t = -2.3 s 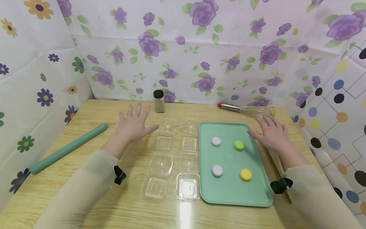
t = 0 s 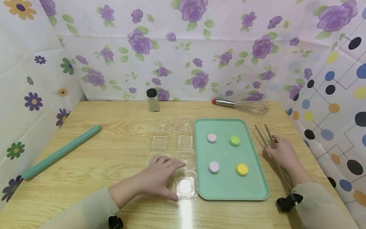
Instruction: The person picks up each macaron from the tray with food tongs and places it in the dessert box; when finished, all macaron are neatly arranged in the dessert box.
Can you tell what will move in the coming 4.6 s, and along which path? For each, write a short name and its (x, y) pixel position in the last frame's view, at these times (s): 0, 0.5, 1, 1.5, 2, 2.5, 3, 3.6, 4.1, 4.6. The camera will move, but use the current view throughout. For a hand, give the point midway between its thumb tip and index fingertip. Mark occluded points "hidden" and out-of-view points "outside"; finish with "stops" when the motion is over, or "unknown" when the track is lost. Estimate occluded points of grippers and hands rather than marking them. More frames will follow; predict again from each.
metal food tongs: (277, 159) (276, 153) (276, 152) (276, 162) (280, 167) (280, 170) (279, 170) (262, 167) (241, 171) (228, 175)
yellow macaron: (242, 169) (242, 169) (242, 169) (242, 169) (242, 169) (242, 169) (240, 168) (224, 167) (205, 178) (192, 183)
right hand: (264, 140) (261, 138) (252, 141) (248, 157) (250, 166) (252, 169) (250, 169) (234, 168) (215, 176) (203, 181)

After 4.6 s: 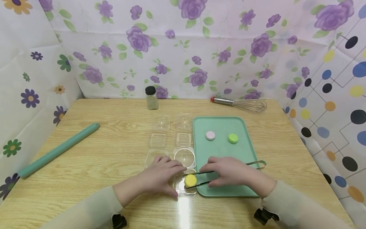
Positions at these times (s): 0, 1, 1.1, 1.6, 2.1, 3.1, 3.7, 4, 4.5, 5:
metal food tongs: (226, 172) (223, 173) (223, 173) (224, 175) (237, 170) (260, 153) (268, 149) (270, 148) (269, 148) (266, 146)
left hand: (180, 180) (180, 181) (180, 181) (180, 181) (178, 179) (155, 181) (152, 182) stops
right hand: (202, 178) (196, 179) (196, 179) (199, 179) (211, 171) (234, 149) (241, 144) (244, 143) (243, 143) (240, 141)

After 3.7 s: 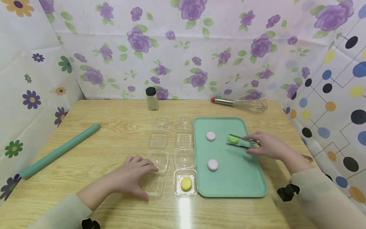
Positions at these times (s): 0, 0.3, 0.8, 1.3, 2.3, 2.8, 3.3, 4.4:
metal food tongs: (268, 149) (270, 149) (269, 149) (267, 147) (228, 152) (205, 164) (191, 170) (190, 171)
green macaron: (233, 139) (233, 138) (233, 138) (230, 135) (189, 151) (167, 171) (155, 182) (154, 183)
right hand: (242, 144) (244, 143) (243, 143) (240, 141) (202, 153) (182, 169) (169, 177) (168, 178)

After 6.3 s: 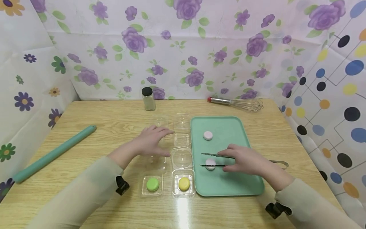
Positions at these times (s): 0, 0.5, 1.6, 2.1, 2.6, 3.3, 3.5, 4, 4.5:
metal food tongs: (244, 162) (251, 164) (249, 164) (244, 156) (230, 144) (216, 138) (215, 138) (214, 138) (218, 137)
pale lilac macaron: (210, 164) (210, 164) (211, 162) (207, 152) (196, 138) (184, 135) (183, 136) stops
left hand: (171, 142) (177, 134) stops
right hand: (217, 162) (224, 163) (223, 164) (218, 155) (207, 142) (194, 138) (192, 138) (192, 138) (196, 137)

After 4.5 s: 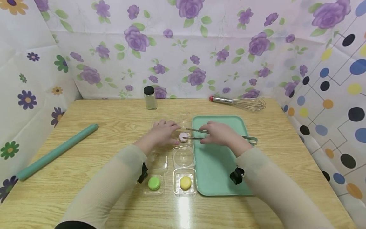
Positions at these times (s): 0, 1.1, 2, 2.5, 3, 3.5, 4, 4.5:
metal food tongs: (220, 137) (245, 140) (244, 140) (231, 134) (207, 134) (196, 134) (191, 133) (190, 134)
pale pink macaron: (210, 134) (210, 134) (209, 133) (196, 128) (173, 130) (163, 132) (160, 136) (159, 137)
left hand: (179, 134) (158, 133) stops
right hand: (198, 136) (221, 137) (220, 137) (208, 133) (185, 133) (175, 134) (171, 136) (170, 137)

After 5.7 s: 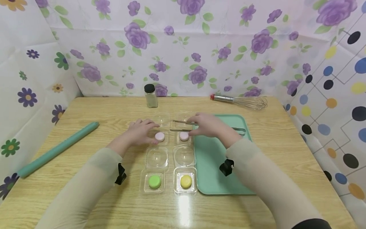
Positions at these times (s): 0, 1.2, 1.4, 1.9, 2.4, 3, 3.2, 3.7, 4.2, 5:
metal food tongs: (208, 129) (249, 135) (257, 136) (272, 143) (277, 150) (277, 153) stops
left hand: (158, 134) (158, 133) (158, 133) (158, 133) (158, 133) (158, 133) (158, 131) (164, 123) (170, 120) (174, 120)
right hand: (186, 128) (229, 127) (235, 127) (251, 129) (258, 133) (259, 134) (258, 131) (230, 120) (204, 118) (191, 118)

